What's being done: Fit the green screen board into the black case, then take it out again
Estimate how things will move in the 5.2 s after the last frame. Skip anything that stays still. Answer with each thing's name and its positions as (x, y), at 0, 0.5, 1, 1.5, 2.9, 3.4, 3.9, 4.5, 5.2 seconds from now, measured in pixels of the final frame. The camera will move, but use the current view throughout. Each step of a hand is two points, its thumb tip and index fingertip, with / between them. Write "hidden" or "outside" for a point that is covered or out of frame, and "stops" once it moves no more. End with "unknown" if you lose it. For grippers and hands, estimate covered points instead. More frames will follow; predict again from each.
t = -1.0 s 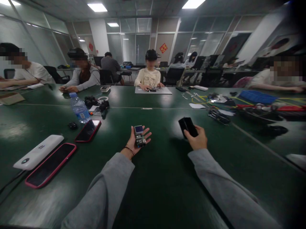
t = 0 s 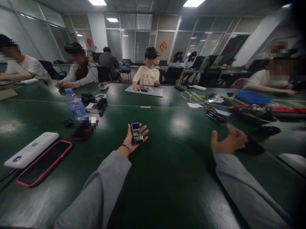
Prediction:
green circuit board with small screen: (136, 132) (136, 131) (136, 128) (148, 130) (255, 130) (253, 139) (225, 135) (149, 129) (142, 133)
black plastic case: (250, 145) (250, 145) (250, 145) (250, 145) (250, 145) (245, 142) (225, 137) (149, 133) (144, 135)
left hand: (131, 124)/(141, 124) (130, 124)/(141, 124) (129, 124)/(143, 125) (134, 124)/(145, 121) (136, 126)/(144, 125) (136, 125)/(144, 125) (136, 125)/(144, 125) (140, 128)/(139, 125) (140, 128)/(140, 124)
right hand: (204, 132)/(218, 125) (133, 151)/(129, 141) (140, 144)/(135, 135) (147, 136)/(151, 125) (249, 133)/(262, 130) (244, 137)/(256, 136) (213, 137)/(223, 132) (149, 136)/(153, 123) (148, 135)/(148, 130)

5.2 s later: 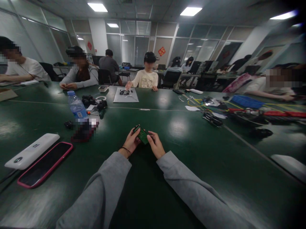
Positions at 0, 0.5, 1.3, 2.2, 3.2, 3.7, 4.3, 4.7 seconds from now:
green circuit board with small screen: (142, 135) (143, 135) (141, 134) (140, 137) (135, 136) stops
black plastic case: (144, 136) (145, 136) (142, 137) (152, 133) (153, 135) (154, 137) (153, 136) (150, 134)
left hand: (140, 130)/(140, 126) (140, 129)/(141, 127) (133, 128)/(146, 130) (132, 126)/(143, 128) (126, 126)/(139, 126) stops
right hand: (148, 137)/(148, 132) (145, 141)/(147, 133) (142, 143)/(145, 133) (154, 133)/(155, 127) (157, 136)/(161, 126) (164, 133)/(169, 124) (152, 141)/(156, 130) (145, 145)/(143, 135)

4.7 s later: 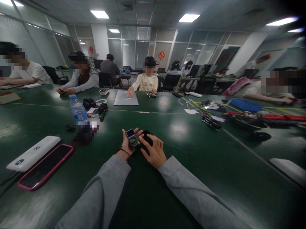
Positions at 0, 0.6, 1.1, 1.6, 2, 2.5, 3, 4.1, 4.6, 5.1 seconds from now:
green circuit board with small screen: (133, 139) (132, 138) (133, 137) (136, 132) (152, 130) (156, 132) (151, 132) (182, 134) (203, 136) (228, 138)
black plastic case: (149, 137) (149, 139) (153, 140) (153, 140) (153, 140) (153, 140) (149, 138) (179, 138) (202, 139) (225, 140)
left hand: (125, 129)/(138, 129) (124, 129)/(137, 127) (125, 128)/(138, 127) (124, 126)/(141, 126) (131, 124)/(149, 123) (132, 126)/(140, 126) (133, 130)/(138, 130) stops
right hand: (144, 148)/(142, 138) (146, 147)/(152, 135) (135, 156)/(134, 149) (138, 149)/(135, 138) (150, 139)/(156, 127) (162, 131)/(161, 126) (154, 135)/(153, 129) (185, 139)/(185, 132) unknown

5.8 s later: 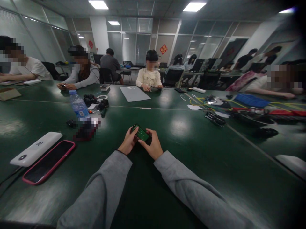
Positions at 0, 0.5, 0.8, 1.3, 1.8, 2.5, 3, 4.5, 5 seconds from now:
black plastic case: (143, 135) (144, 135) (147, 132) (141, 137) (143, 136) (145, 136) (146, 137) (155, 129) (153, 131)
left hand: (138, 128)/(137, 126) (139, 128)/(139, 124) (140, 128)/(142, 127) (132, 126)/(145, 129) (132, 125)/(144, 126) (135, 126)/(147, 128) (136, 127)/(147, 128) (130, 125)/(141, 124) (131, 125)/(142, 125)
right hand: (142, 140)/(147, 130) (144, 139)/(145, 132) (146, 138)/(151, 128) (139, 146)/(141, 132) (140, 144)/(144, 130) (141, 143)/(145, 130) (142, 143)/(145, 130) (155, 133)/(159, 123) (157, 131)/(155, 124)

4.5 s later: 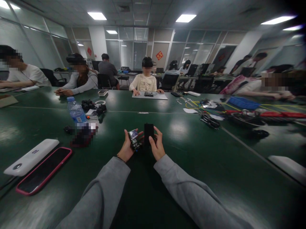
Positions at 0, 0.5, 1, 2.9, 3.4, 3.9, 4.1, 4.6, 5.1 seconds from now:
black plastic case: (149, 135) (149, 137) (150, 137) (224, 142) stops
right hand: (151, 138)/(155, 128) (153, 136)/(152, 129) (145, 144)/(151, 131) unknown

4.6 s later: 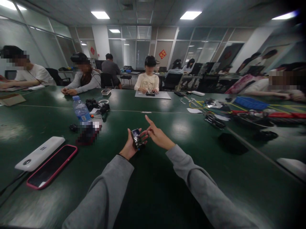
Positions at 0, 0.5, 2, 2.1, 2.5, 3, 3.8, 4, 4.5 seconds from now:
green circuit board with small screen: (137, 139) (137, 136) hidden (242, 136) (238, 140) (223, 140) (148, 139) stops
black plastic case: (233, 144) (233, 144) (233, 144) (233, 144) (227, 142) (218, 141) (149, 141) stops
left hand: (130, 129)/(141, 129) (130, 130)/(141, 129) (133, 129)/(140, 129) (133, 129)/(140, 128) (133, 129)/(140, 129) (134, 129)/(141, 128) (140, 135)/(140, 129) stops
right hand: (151, 132)/(145, 122) (137, 150)/(133, 140) unknown

